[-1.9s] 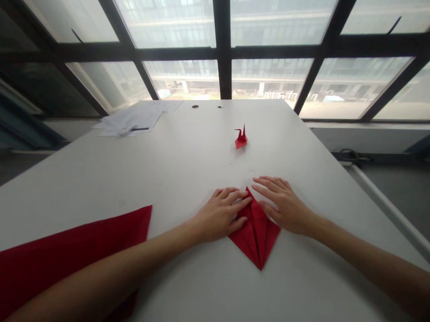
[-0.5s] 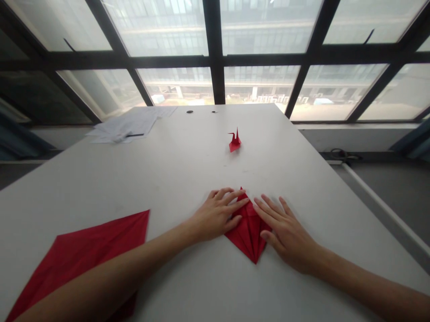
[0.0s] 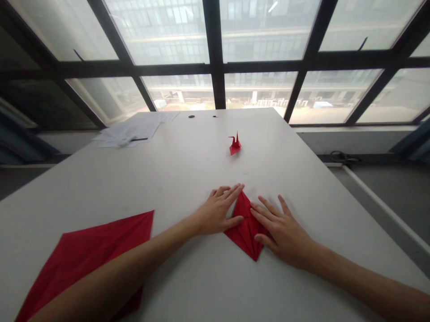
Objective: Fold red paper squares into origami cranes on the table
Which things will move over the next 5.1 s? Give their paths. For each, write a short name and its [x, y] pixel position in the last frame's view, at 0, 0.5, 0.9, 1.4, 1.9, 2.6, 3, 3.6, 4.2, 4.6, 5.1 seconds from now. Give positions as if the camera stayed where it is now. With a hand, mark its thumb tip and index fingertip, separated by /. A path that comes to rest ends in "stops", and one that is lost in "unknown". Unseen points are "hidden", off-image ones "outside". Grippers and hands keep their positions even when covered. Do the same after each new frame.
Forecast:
partly folded red origami paper: [247, 227] [248, 228] [247, 226] [242, 223] [247, 224] [248, 213] [246, 207] [246, 206] [247, 206] [247, 212] [250, 205]
left hand: [241, 216]/[244, 187] [239, 218]/[247, 202] [243, 226]/[252, 214] [242, 225]/[248, 214] [234, 219]/[244, 221] [241, 238]/[249, 218] [241, 223]/[249, 209] [239, 217]/[244, 212] [238, 218]/[244, 215] [237, 212]/[246, 210] [234, 208]/[242, 205]
right hand: [258, 234]/[248, 211] [257, 232]/[248, 211] [260, 225]/[247, 211] [255, 249]/[239, 231] [269, 212]/[255, 206] [263, 211]/[252, 209] [257, 227]/[247, 215] [256, 221]/[247, 201] [256, 224]/[247, 201] [260, 211]/[253, 211] [257, 195]/[252, 188]

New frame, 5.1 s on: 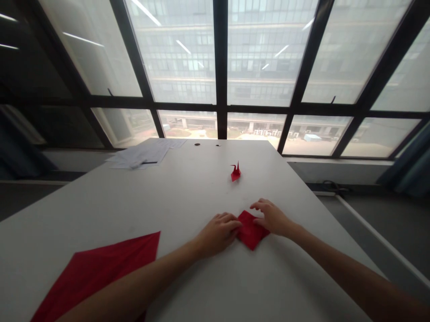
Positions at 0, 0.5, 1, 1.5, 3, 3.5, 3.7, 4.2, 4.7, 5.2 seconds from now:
partly folded red origami paper: [251, 229] [248, 229] [247, 233] [248, 232] [244, 232] stops
left hand: [236, 231]/[244, 228] [240, 238]/[245, 222] [242, 246]/[246, 230] [241, 241]/[246, 236] [235, 229]/[238, 205] [233, 223]/[238, 204] [233, 224]/[240, 206] [234, 225]/[239, 211] [234, 224]/[237, 222] [239, 227]/[246, 223]
right hand: [257, 219]/[252, 212] [259, 233]/[251, 227] [257, 236]/[250, 231] [257, 237]/[250, 232] [255, 241]/[252, 234] [253, 242]/[253, 233] [253, 242]/[252, 233] [253, 245]/[251, 236] stops

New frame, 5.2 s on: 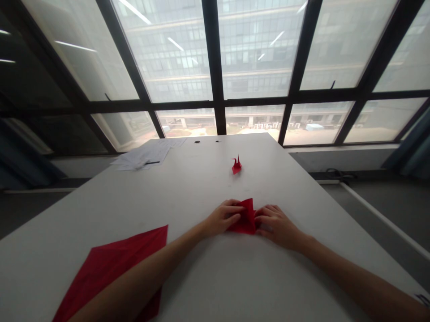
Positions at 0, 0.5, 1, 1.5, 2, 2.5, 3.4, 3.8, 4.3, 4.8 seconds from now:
left hand: [242, 216]/[248, 212] [243, 221]/[249, 222] [242, 229]/[254, 226] [248, 244]/[252, 224] [246, 229]/[248, 231] [251, 233]/[248, 233] [247, 224]/[250, 223] [244, 226]/[247, 230] [245, 230]/[249, 232] [244, 230]/[256, 221]
right hand: [255, 232]/[254, 226] [255, 235]/[251, 228] [254, 234]/[252, 228] [252, 228]/[253, 222] [261, 219]/[254, 206] [260, 219]/[258, 221] [261, 216]/[259, 217] [263, 213]/[260, 200] [272, 210]/[265, 203] [256, 230]/[248, 213]

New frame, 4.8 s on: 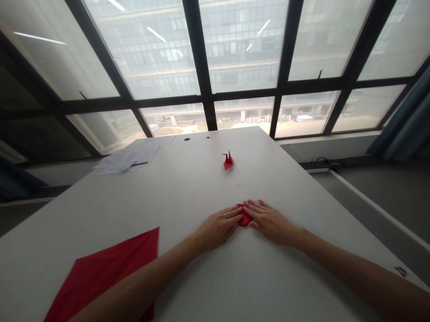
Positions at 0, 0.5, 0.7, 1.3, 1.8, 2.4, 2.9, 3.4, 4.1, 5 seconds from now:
partly folded red origami paper: [245, 215] [246, 211] [246, 211] [248, 221] [249, 225] [249, 228] [249, 227] [248, 229] stops
left hand: [238, 225]/[249, 216] [241, 235]/[249, 215] [241, 242]/[249, 214] [244, 236]/[253, 224] [240, 225]/[245, 211] [239, 224]/[245, 211] [237, 220]/[243, 208] [236, 217]/[242, 209] [237, 220]/[244, 212] [237, 220]/[245, 213]
right hand: [250, 224]/[241, 208] [252, 223]/[249, 201] [249, 227]/[245, 203] [251, 219]/[248, 203] [254, 218]/[247, 204] [252, 220]/[243, 206] [254, 219]/[242, 207] [251, 222]/[241, 208] [249, 224]/[239, 208] [247, 212]/[237, 204]

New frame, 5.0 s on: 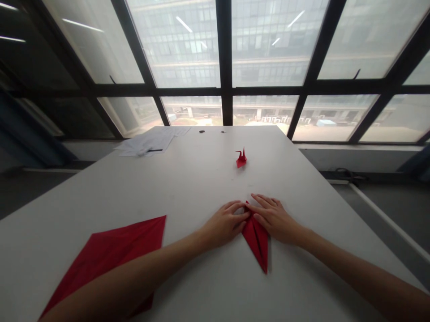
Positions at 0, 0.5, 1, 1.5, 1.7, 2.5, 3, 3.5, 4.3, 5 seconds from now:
right hand: [256, 215]/[246, 205] [257, 217]/[247, 205] [257, 216]/[249, 203] [255, 215]/[248, 202] [253, 217]/[248, 201] [261, 216]/[252, 201] [261, 223]/[249, 207] stops

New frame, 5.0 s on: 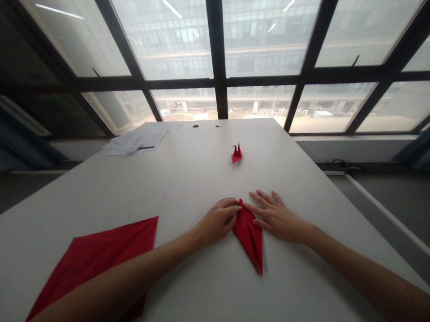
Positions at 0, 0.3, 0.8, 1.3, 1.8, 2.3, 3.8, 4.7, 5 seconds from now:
partly folded red origami paper: [249, 233] [249, 233] [249, 234] [249, 233] [249, 234] [248, 234] [251, 235] [249, 215] [250, 220]
left hand: [235, 216]/[246, 209] [236, 218]/[248, 213] [236, 219]/[247, 213] [235, 220]/[248, 214] [235, 220]/[248, 214] [235, 219]/[247, 214] [243, 236]/[249, 206] [235, 209]/[243, 197] [244, 231]/[253, 215]

